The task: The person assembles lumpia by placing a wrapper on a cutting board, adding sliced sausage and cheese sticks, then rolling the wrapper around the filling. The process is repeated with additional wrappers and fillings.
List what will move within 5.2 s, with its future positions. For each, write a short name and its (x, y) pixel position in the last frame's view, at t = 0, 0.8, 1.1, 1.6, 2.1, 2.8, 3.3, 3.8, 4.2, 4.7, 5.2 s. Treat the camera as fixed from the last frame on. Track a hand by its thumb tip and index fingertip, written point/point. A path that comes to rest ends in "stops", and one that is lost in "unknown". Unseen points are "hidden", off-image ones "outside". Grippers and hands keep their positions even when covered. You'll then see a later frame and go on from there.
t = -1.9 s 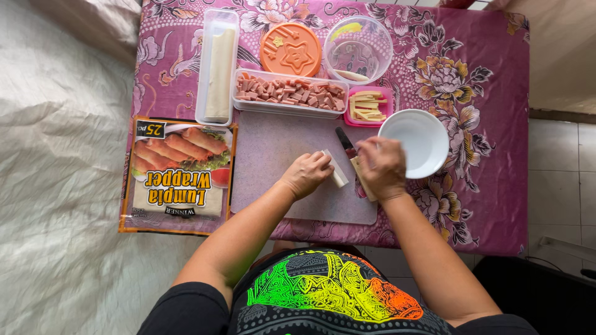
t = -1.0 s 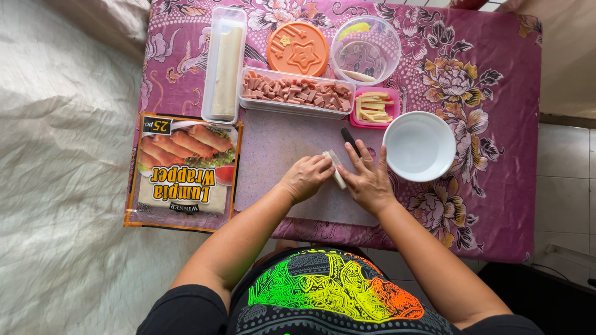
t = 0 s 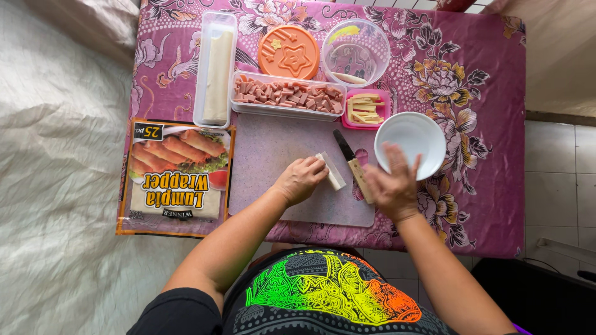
left hand: (315, 180)/(325, 171) (315, 179)/(325, 172) (315, 181)/(325, 172) (315, 180)/(324, 173) (313, 179)/(323, 172) (316, 181)/(325, 173) (315, 180)/(325, 172) (315, 180)/(325, 170) (317, 179)/(325, 169) (325, 169)/(330, 164) (323, 168)/(333, 164)
right hand: (367, 177)/(366, 171) (345, 196)/(340, 180) (341, 191)/(334, 174) (348, 200)/(342, 188) (392, 164)/(392, 157) (345, 200)/(341, 186) (347, 201)/(342, 186) (335, 179)/(328, 160) (331, 171)/(325, 155) (336, 180)/(338, 175) (338, 183)/(338, 170)

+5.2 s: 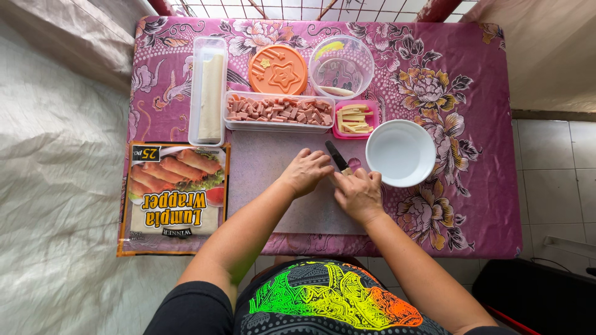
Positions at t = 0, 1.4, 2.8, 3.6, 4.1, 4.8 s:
rolled lumpia: (332, 177) (329, 79) (332, 84) stops
lumpia wrapper sheet: hidden hidden (228, 126) (315, 175) (311, 176) (302, 153)
left hand: (321, 175)/(331, 170) (294, 144)/(295, 141) (217, 112)/(231, 104) (294, 147)/(298, 135) (291, 146)/(297, 145) (290, 144)/(293, 145)
right hand: (336, 189)/(335, 175) (345, 87)/(340, 87) (284, 181)/(283, 160) (314, 149)/(308, 143) (309, 148)/(301, 145) (316, 139)/(304, 137)

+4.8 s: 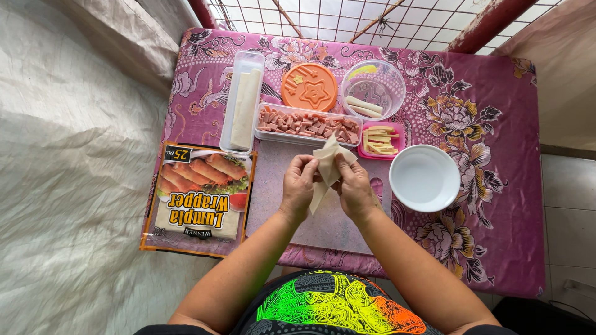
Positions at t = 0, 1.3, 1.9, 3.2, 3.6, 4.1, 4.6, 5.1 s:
lumpia wrapper sheet: (326, 169) (328, 182) (326, 190) (322, 197) (331, 198) (335, 201) (336, 200) (331, 194)
lumpia wrapper sheet: hidden hidden hidden hidden hidden (294, 194) (287, 193) (276, 185)
left hand: (315, 160)/(318, 161) (321, 160)/(316, 168) (330, 158)/(323, 164) (314, 180)/(314, 161) (324, 180)/(323, 178) (317, 177)/(311, 175) (296, 176)/(295, 177) (321, 164)/(314, 153)
right hand: (341, 157)/(329, 155) (338, 159)/(334, 162) (327, 167)/(330, 163) (331, 191)/(329, 170) (328, 175)/(325, 174) (322, 186)/(333, 174) (331, 186)/(334, 188) (329, 162)/(324, 162)

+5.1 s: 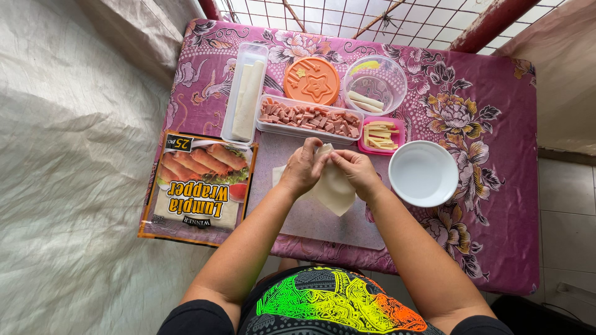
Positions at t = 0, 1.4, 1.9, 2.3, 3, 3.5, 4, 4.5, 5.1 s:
lumpia wrapper sheet: (335, 186) (334, 191) (348, 181) (343, 183) (338, 180) (332, 169) (323, 173) (323, 179) (323, 179)
lumpia wrapper sheet: (281, 175) (301, 183) (278, 172) (272, 150) (251, 106) stops
left hand: (326, 156)/(319, 144) (306, 150)/(301, 153) (272, 136)/(268, 142) (263, 115)/(267, 118) (296, 113)/(293, 112) (337, 156)/(336, 156) (330, 159)/(328, 157) (330, 163)/(326, 164) (328, 163)/(325, 164)
right hand: (334, 154)/(328, 154) (330, 165)/(328, 167) (353, 157)/(351, 158) (356, 157)/(348, 158) (347, 159)/(339, 154) (339, 161)/(339, 138) (343, 154)/(333, 157) (339, 155)/(334, 161) (336, 157)/(331, 161)

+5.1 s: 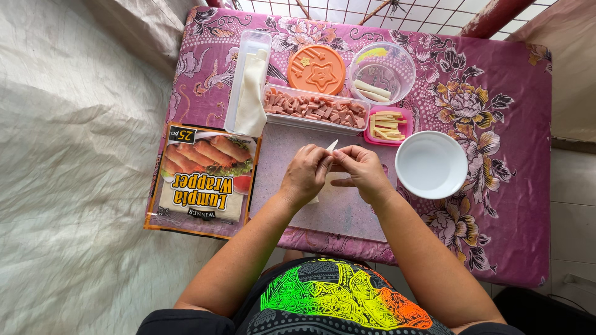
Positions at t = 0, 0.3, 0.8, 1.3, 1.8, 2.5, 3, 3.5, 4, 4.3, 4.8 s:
lumpia wrapper sheet: (324, 173) (322, 170) (320, 170) (328, 154) (324, 167) (329, 175) (336, 162) (325, 161) (332, 161) (329, 154) (333, 153)
left hand: (330, 158)/(327, 158) (327, 154)/(327, 157) (318, 148)/(322, 154) (327, 148)/(327, 150) (318, 148)/(318, 151) (327, 145)/(331, 144) (338, 139)/(337, 129) (317, 152)/(321, 146) (329, 142)/(327, 143) (314, 138)/(315, 143) (322, 136)/(325, 144)
right hand: (337, 151)/(333, 155) (340, 150)/(332, 155) (339, 151)/(335, 154) (344, 145)/(335, 148) (346, 147)/(338, 150) (333, 147)/(333, 143) (345, 136)/(341, 129) (349, 144)/(344, 142) (334, 142)/(329, 140) (349, 141)/(342, 144) (343, 134)/(340, 144)

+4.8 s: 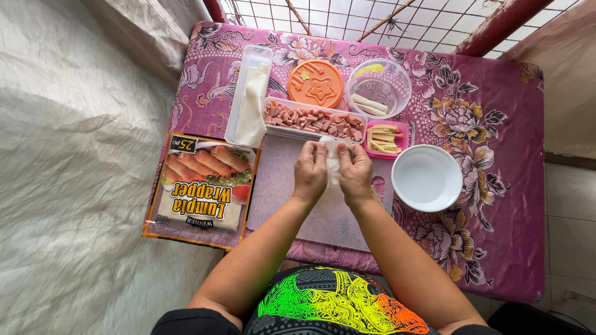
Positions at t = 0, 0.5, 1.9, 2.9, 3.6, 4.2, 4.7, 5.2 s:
lumpia wrapper sheet: (332, 161) (344, 165) (351, 157) (333, 173) (339, 170) (328, 184) (320, 186) (322, 187)
lumpia wrapper sheet: hidden (284, 167) (297, 174) (288, 167) (255, 103) stops
left hand: (322, 144)/(324, 152) (257, 157)/(261, 164) (303, 158)/(309, 162) (286, 147)/(293, 155) (272, 94)/(259, 70) (317, 200)/(316, 199) (311, 211)/(295, 188) (311, 182)/(305, 169)
right hand: (342, 143)/(339, 152) (377, 146)/(374, 155) (399, 133)/(392, 136) (338, 168)/(337, 174) (353, 161)/(344, 159) (338, 170)/(339, 162) (340, 162)/(341, 144) (322, 193)/(326, 169)

